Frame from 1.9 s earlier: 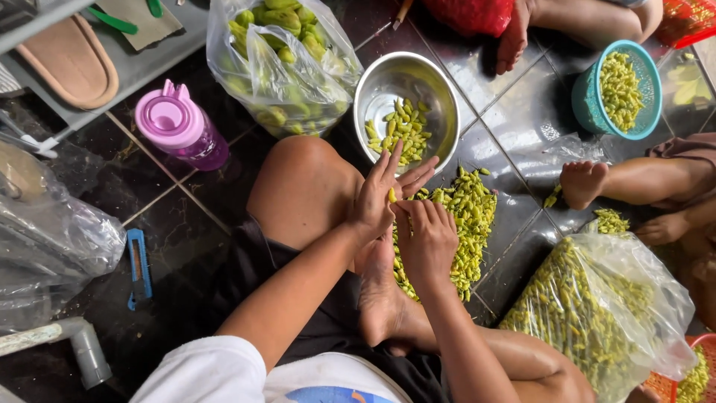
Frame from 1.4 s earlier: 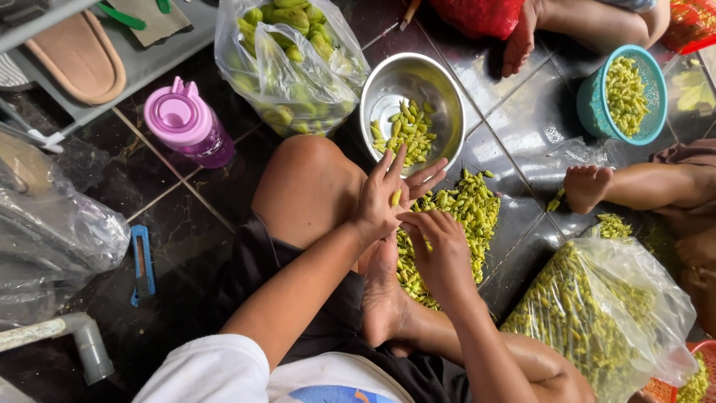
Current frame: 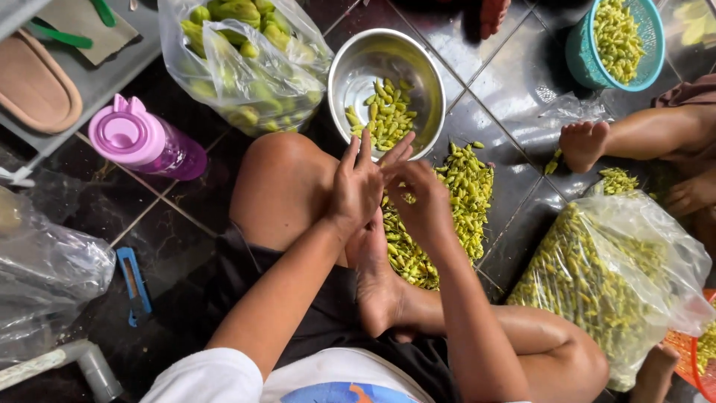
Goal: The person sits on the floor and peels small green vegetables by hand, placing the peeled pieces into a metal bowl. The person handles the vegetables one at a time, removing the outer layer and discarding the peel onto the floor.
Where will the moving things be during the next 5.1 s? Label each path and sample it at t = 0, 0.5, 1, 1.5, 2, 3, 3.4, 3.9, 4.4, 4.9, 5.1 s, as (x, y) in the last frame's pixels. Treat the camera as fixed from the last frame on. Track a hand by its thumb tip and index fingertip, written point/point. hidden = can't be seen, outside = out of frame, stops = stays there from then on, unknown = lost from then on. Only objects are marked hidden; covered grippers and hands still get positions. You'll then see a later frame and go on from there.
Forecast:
small green chili pepper: hidden hidden (439, 200) (378, 193) (371, 195) (394, 163) hidden hidden hidden hidden hidden
left hand: (350, 133)/(364, 124) (350, 140)/(363, 125) (360, 141)/(372, 126) (359, 143)/(369, 126) (358, 144)/(370, 126) (354, 139)/(363, 129) (350, 140)/(358, 126) (354, 141)/(359, 126) (351, 143)/(359, 130) (357, 144)/(362, 128) (361, 144)/(366, 129)
right hand: (386, 186)/(383, 169) (457, 212)/(460, 202) (454, 212)/(455, 206) (392, 201)/(391, 191) (372, 209)/(373, 209) (401, 179)/(401, 159) (463, 208)/(465, 200) (451, 206)/(452, 200) (438, 206)/(441, 200) (382, 205)/(384, 202) (383, 203)/(389, 205)

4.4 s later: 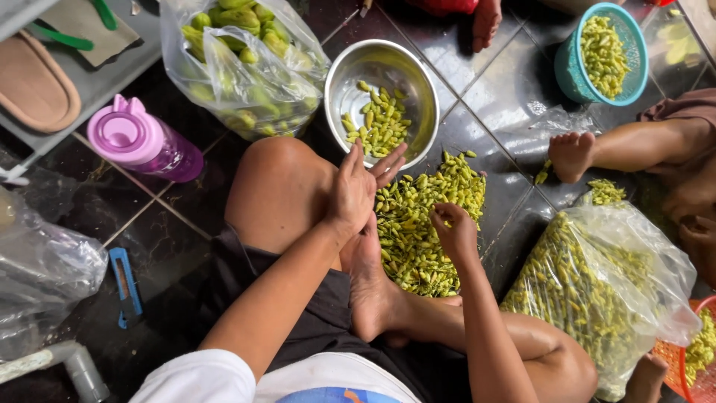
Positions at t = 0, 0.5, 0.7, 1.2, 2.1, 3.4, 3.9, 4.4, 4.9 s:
small green chili pepper: hidden hidden hidden hidden hidden hidden (395, 258) (447, 367) (409, 325)
left hand: (349, 146)/(356, 135) (354, 148)/(360, 133) (359, 148)/(364, 134) (359, 148)/(371, 136) (353, 138)/(364, 138) (357, 143)/(357, 129) (362, 170)/(373, 155) (371, 244)/(383, 243) (405, 271)/(417, 247)
right hand: (433, 212)/(436, 205) (378, 208)/(380, 204) (379, 206)/(385, 207) (376, 220)/(372, 211) (371, 199)/(371, 184) (440, 226)/(444, 213) (403, 268)/(405, 258) (451, 381)/(448, 377) (420, 345)/(428, 353)

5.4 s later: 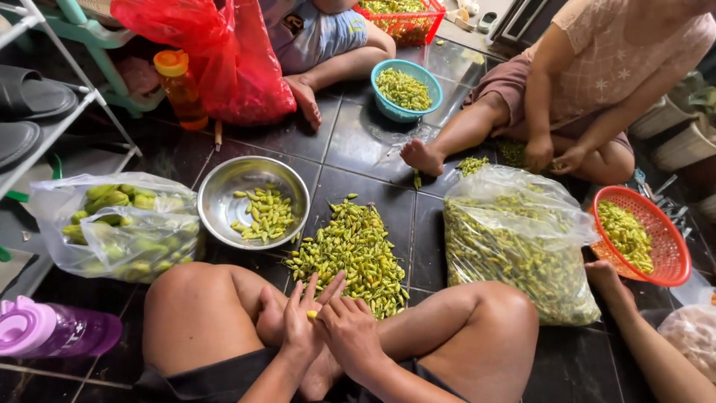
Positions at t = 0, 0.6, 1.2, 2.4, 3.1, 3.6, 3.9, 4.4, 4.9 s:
small green chili pepper: hidden hidden hidden hidden (311, 297) (294, 306) (280, 301) (284, 303) (289, 300)
left hand: (301, 281)/(316, 271) (315, 279)/(327, 269) (315, 272)/(331, 265) (299, 280)/(298, 276) (282, 267)/(297, 258) (284, 267)/(306, 257) (266, 263)/(288, 244) (268, 266)/(294, 249) (270, 263)/(298, 246)
right hand: (314, 313)/(327, 324) (313, 311)/(319, 312) (319, 316)/(314, 309) (316, 239)/(321, 234) (319, 300)/(321, 296) (296, 317)/(293, 311) (331, 234)/(329, 224) (312, 240)/(313, 236) (313, 267)/(312, 262)

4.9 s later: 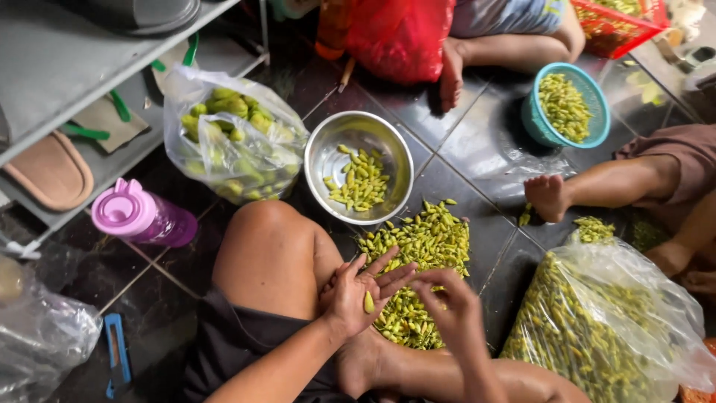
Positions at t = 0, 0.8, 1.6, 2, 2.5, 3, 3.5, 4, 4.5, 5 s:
small green chili pepper: (368, 301) hidden (371, 299) (371, 304) (387, 318) hidden hidden hidden hidden hidden
left hand: (366, 254)/(398, 247) (364, 256)/(403, 252) (378, 260)/(412, 258) (383, 266)/(413, 261) (386, 265)/(416, 261) (378, 265)/(394, 258) (375, 272)/(392, 270) (374, 271)/(402, 274) (378, 274)/(406, 280) (380, 273)/(405, 280)
right hand: (414, 288)/(415, 282) (360, 304)/(358, 293) (371, 311)/(369, 307) (379, 322)/(366, 317) (416, 307)/(415, 279) (376, 315)/(373, 301) (395, 221)/(398, 215) (375, 231)/(385, 215) (423, 292)/(424, 281) (383, 314)/(381, 306)

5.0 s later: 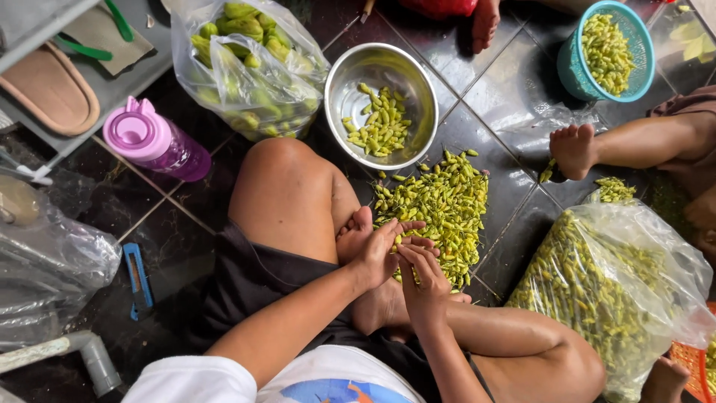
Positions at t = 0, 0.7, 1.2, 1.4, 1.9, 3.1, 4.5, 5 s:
small green chili pepper: (398, 238) (396, 243) (389, 255) (393, 254) (393, 257) (394, 254) hidden hidden
left hand: (398, 219)/(424, 227) (397, 217)/(427, 221) (398, 215)/(427, 213) (402, 217)/(431, 211) (404, 215)/(430, 210) (407, 223)/(432, 222) (402, 226)/(393, 209) (395, 219)/(389, 205)
right hand: (402, 257)/(400, 249) (390, 267)/(388, 261) (392, 270)/(389, 264) (425, 267)/(423, 254) (394, 241)/(393, 232) (428, 253)/(432, 231) (436, 186)/(436, 183) (404, 258)/(408, 251)

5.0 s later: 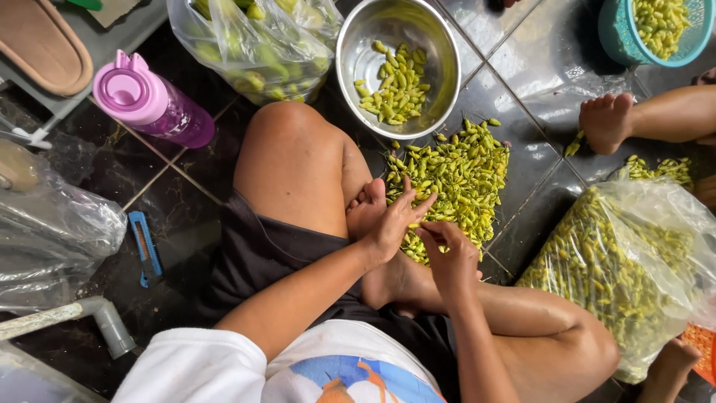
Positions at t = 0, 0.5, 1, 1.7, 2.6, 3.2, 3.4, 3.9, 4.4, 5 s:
left hand: (409, 191)/(404, 176) (406, 183)/(403, 171) (402, 174)/(416, 164) (408, 179)/(421, 160) (417, 179)/(431, 167) (422, 183)/(443, 173) (416, 181)/(440, 173) (411, 180)/(434, 170) (419, 191)/(422, 168) (416, 199)/(404, 179)
right hand: (418, 233)/(423, 225) (411, 226)/(416, 225) (462, 225)/(465, 211) (461, 207)/(464, 195) (411, 218)/(412, 221) (454, 247)/(450, 242) (416, 255)/(428, 259) (420, 251)/(420, 244) (403, 216)/(410, 203) (452, 143)/(451, 137)

